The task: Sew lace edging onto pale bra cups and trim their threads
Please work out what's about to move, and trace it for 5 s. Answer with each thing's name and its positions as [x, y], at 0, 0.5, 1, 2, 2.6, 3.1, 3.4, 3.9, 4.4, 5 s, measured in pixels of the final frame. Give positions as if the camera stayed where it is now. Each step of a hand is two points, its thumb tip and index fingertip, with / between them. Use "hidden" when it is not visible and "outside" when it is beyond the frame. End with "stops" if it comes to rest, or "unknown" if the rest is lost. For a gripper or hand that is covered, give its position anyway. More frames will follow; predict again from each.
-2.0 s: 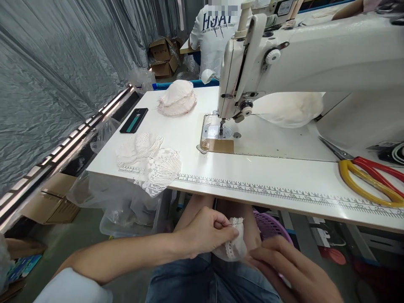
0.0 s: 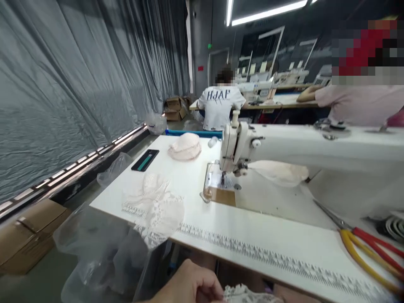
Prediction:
pale lace-edged bra cup: [243, 295] [235, 206] [232, 191] [231, 180] [231, 181] [232, 181] [232, 177] [232, 179] [232, 181] [231, 177]
left hand: outside [217, 191]/[222, 194] [217, 187]/[217, 190] [220, 184]/[224, 187] [221, 184]/[223, 189] [223, 187]/[226, 188] [221, 186]/[225, 184] [220, 185]/[225, 183] [220, 184]/[224, 183] [215, 182]/[221, 176]

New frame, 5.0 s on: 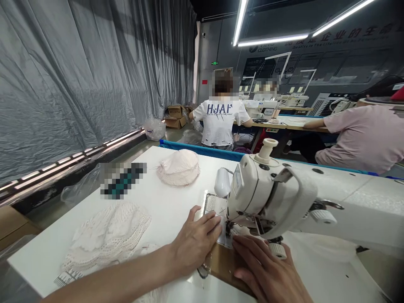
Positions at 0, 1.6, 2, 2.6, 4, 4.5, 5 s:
pale lace-edged bra cup: [145, 251] [145, 251] outside hidden hidden hidden hidden
left hand: [215, 236]/[225, 227] [200, 245]/[205, 249] outside/[156, 277] unknown

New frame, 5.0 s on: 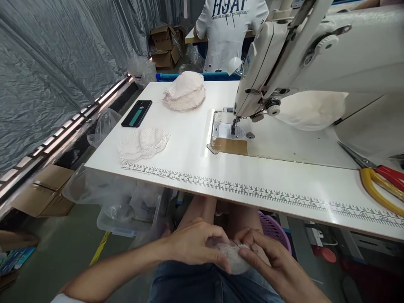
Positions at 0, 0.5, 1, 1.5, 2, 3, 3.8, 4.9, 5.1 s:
pale lace-edged bra cup: [235, 257] [228, 266] [226, 269] [234, 263] [231, 265] [226, 264] [225, 266] [229, 265] [231, 268]
left hand: [233, 260]/[228, 253] [230, 262]/[225, 261] [225, 260]/[227, 263] [216, 266]/[219, 262] [215, 267]/[221, 264] [218, 272]/[224, 263] [210, 260]/[221, 262] [222, 277]/[222, 263] [225, 270]/[224, 265]
right hand: [239, 245]/[242, 257] [229, 258]/[236, 265] [230, 262]/[233, 267] [239, 253]/[241, 262] [238, 252]/[241, 264] [229, 264]/[233, 271] [231, 253]/[236, 263] [227, 261]/[230, 266] [228, 260]/[230, 267]

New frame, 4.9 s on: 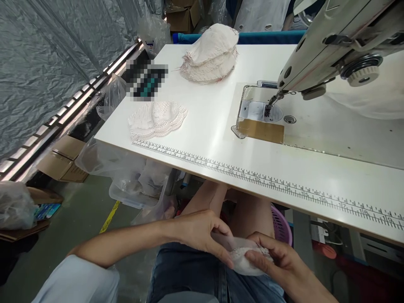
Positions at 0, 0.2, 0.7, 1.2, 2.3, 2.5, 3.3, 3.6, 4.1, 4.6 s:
left hand: [238, 271]/[236, 254] [242, 264]/[238, 257] [235, 261]/[231, 254] [236, 260]/[233, 254] [236, 266]/[234, 252] [239, 259]/[232, 251] [240, 261]/[230, 254] [238, 260]/[226, 252] [242, 272]/[237, 252] [242, 257]/[238, 254]
right hand: [244, 256]/[245, 259] [245, 254]/[245, 260] [247, 256]/[249, 261] [244, 263]/[241, 257] [236, 248]/[242, 260] [237, 257]/[240, 255] [240, 255]/[238, 263] [244, 257]/[239, 253] [241, 251]/[244, 257] [239, 254]/[242, 262]

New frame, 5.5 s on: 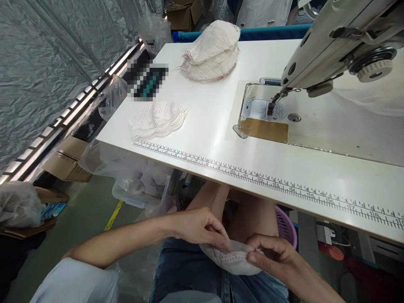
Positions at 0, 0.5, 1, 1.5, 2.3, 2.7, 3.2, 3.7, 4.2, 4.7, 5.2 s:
pale lace-edged bra cup: [235, 258] [234, 257] [235, 254] [242, 258] [236, 257] [239, 261] [234, 261] [238, 263] [235, 261] [236, 259] [249, 261]
left hand: [236, 253]/[233, 250] [227, 248]/[229, 250] [220, 251]/[230, 241] [235, 273]/[231, 254] [233, 266]/[225, 253] [242, 266]/[237, 257] [242, 266]/[232, 258] [245, 268]/[235, 258] [243, 266]/[233, 253] [250, 264]/[237, 253] [264, 270]/[245, 258]
right hand: [243, 252]/[245, 263] [251, 252]/[252, 260] [252, 251]/[253, 260] [234, 254]/[243, 267] [238, 257]/[243, 263] [238, 260]/[244, 268] [240, 258]/[242, 262] [238, 251]/[244, 264] [235, 250]/[238, 263] [235, 245]/[243, 260] [252, 257]/[261, 267]

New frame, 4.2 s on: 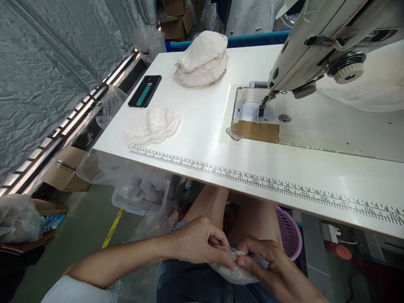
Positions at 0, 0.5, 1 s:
pale lace-edged bra cup: [235, 267] [236, 264] [249, 266]
left hand: [243, 271]/[233, 258] [250, 268]/[238, 258] [263, 274]/[245, 263]
right hand: [234, 254]/[239, 269] [235, 249]/[244, 265] [252, 261]/[262, 271]

